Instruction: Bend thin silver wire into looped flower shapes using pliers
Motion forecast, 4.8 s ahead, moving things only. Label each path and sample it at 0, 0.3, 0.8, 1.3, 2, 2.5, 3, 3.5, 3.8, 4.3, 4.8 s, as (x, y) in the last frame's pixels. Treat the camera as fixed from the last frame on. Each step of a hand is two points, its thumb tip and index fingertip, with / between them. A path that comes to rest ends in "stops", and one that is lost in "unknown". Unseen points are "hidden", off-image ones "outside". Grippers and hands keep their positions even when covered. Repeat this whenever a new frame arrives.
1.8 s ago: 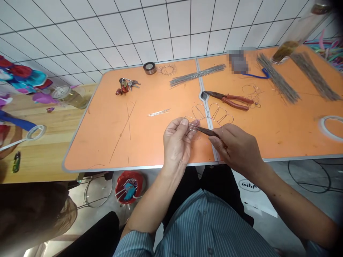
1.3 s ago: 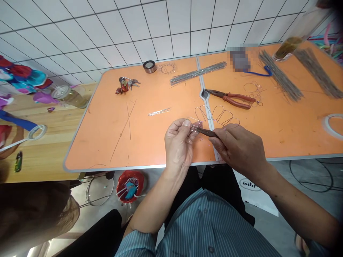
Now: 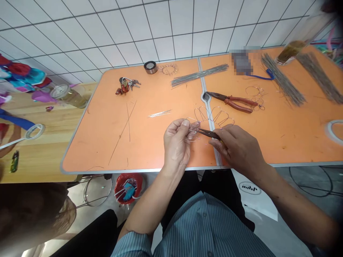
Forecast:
looped silver wire flower: (206, 123) (198, 115) (205, 106) (210, 104) (212, 105) (213, 108) (201, 98) (202, 99) (200, 114) (201, 109) (202, 112)
left hand: (190, 118)/(187, 123) (189, 102)/(183, 109) (205, 85)/(199, 89) (211, 97)/(206, 103) (207, 92)/(206, 101) (207, 98)/(207, 103) (189, 95)/(194, 96) (197, 91)/(196, 93) (206, 101)/(201, 103) (203, 99)/(204, 104) (208, 100)/(207, 106)
right hand: (211, 141)/(216, 139) (212, 133)/(218, 130) (207, 85)/(211, 99) (212, 83)/(213, 94) (214, 84)/(217, 95) (208, 90)/(214, 97) (210, 88)/(212, 98) (213, 89)/(218, 98) (209, 108)/(221, 110) (211, 90)/(219, 96) (210, 89)/(218, 97)

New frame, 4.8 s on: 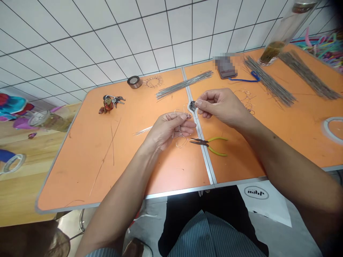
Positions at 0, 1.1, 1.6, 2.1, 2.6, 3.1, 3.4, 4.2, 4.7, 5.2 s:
left hand: (190, 113)/(191, 119) (184, 108)/(184, 113) (186, 109)/(186, 113) (190, 111)/(186, 117) (191, 113)/(186, 119) (193, 114)/(189, 120) (191, 115)/(188, 122) (187, 111)/(184, 116) (188, 112)/(186, 116) (185, 111)/(183, 115)
right hand: (188, 102)/(199, 109) (189, 109)/(193, 116) (191, 108)/(195, 115) (190, 114)/(192, 115) (189, 116)/(192, 118) (189, 117)/(192, 119) (189, 118)/(193, 120) (186, 113)/(192, 116) (189, 114)/(190, 118) (189, 113)/(191, 115)

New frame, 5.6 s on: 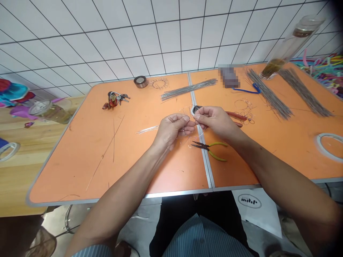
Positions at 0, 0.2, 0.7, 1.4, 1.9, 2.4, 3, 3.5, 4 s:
looped silver wire flower: (189, 128) (189, 128) (191, 125) (191, 130) (193, 132) (185, 129) (135, 108) (137, 108) (168, 118)
short silver wire piece: hidden hidden hidden hidden hidden hidden hidden (153, 129) (190, 113)
left hand: (193, 116)/(189, 121) (195, 118)/(191, 121) (196, 117)/(191, 115) (191, 116)/(188, 117) (192, 117)/(190, 122) (182, 107)/(179, 111) (129, 85)/(129, 88) (133, 90)/(132, 91) (160, 98)/(159, 100)
right hand: (194, 117)/(197, 120) (193, 116)/(197, 119) (196, 115)/(197, 117) (194, 117)/(194, 120) (193, 118)/(194, 121) (194, 111)/(195, 114) (154, 126)/(154, 128) (157, 125)/(156, 127) (198, 110)/(192, 112)

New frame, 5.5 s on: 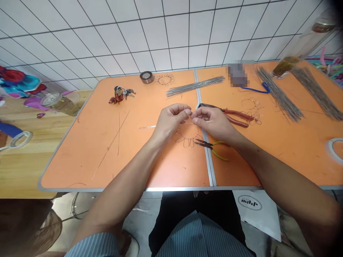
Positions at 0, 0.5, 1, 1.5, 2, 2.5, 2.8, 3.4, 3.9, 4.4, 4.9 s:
yellow-handled needle-nose pliers: (212, 147) (212, 147) (220, 148) (229, 148) (202, 117) (207, 119) stops
short silver wire piece: (191, 115) (178, 117) (184, 120) (190, 119) (186, 112) (190, 113) stops
left hand: (193, 110)/(191, 112) (180, 104)/(179, 105) (189, 114)/(188, 116) (193, 120)/(192, 121) (189, 109)/(188, 111) (192, 110)/(189, 112) (193, 111)/(190, 114) (195, 112)/(192, 115) stops
right hand: (193, 121)/(192, 120) (223, 109)/(222, 108) unknown

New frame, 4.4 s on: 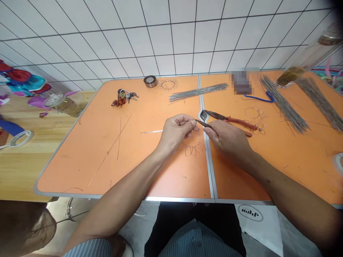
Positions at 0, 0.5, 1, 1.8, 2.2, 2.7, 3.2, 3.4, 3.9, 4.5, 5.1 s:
right hand: (206, 128)/(211, 136) (207, 128)/(211, 136) (207, 128)/(214, 138) (205, 130)/(211, 144) (203, 130)/(208, 146) (203, 126)/(206, 142) (205, 129)/(209, 137) (204, 132)/(210, 139) (202, 132)/(215, 142) (202, 133)/(217, 140) (201, 131)/(206, 141)

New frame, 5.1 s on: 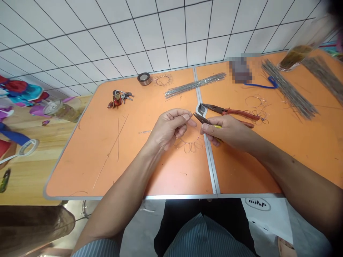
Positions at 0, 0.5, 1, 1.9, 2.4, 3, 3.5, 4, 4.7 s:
short silver wire piece: (192, 115) (192, 115) (192, 115) (193, 117) (191, 119) (188, 115) (185, 113) (184, 112) (187, 111)
left hand: (194, 115)/(191, 117) (194, 116)/(193, 117) (194, 115)/(193, 116) (194, 119)/(195, 120) (194, 120)/(194, 122) (189, 115)/(189, 116) (185, 112)/(186, 111) (187, 110)/(184, 110) (190, 110)/(188, 110)
right hand: (199, 126)/(204, 136) (198, 126)/(203, 136) (200, 126)/(203, 136) (200, 126)/(213, 136) (201, 126)/(215, 135) (203, 124)/(206, 129) (208, 123)/(211, 125) (206, 125)/(210, 126) (205, 118)/(205, 130)

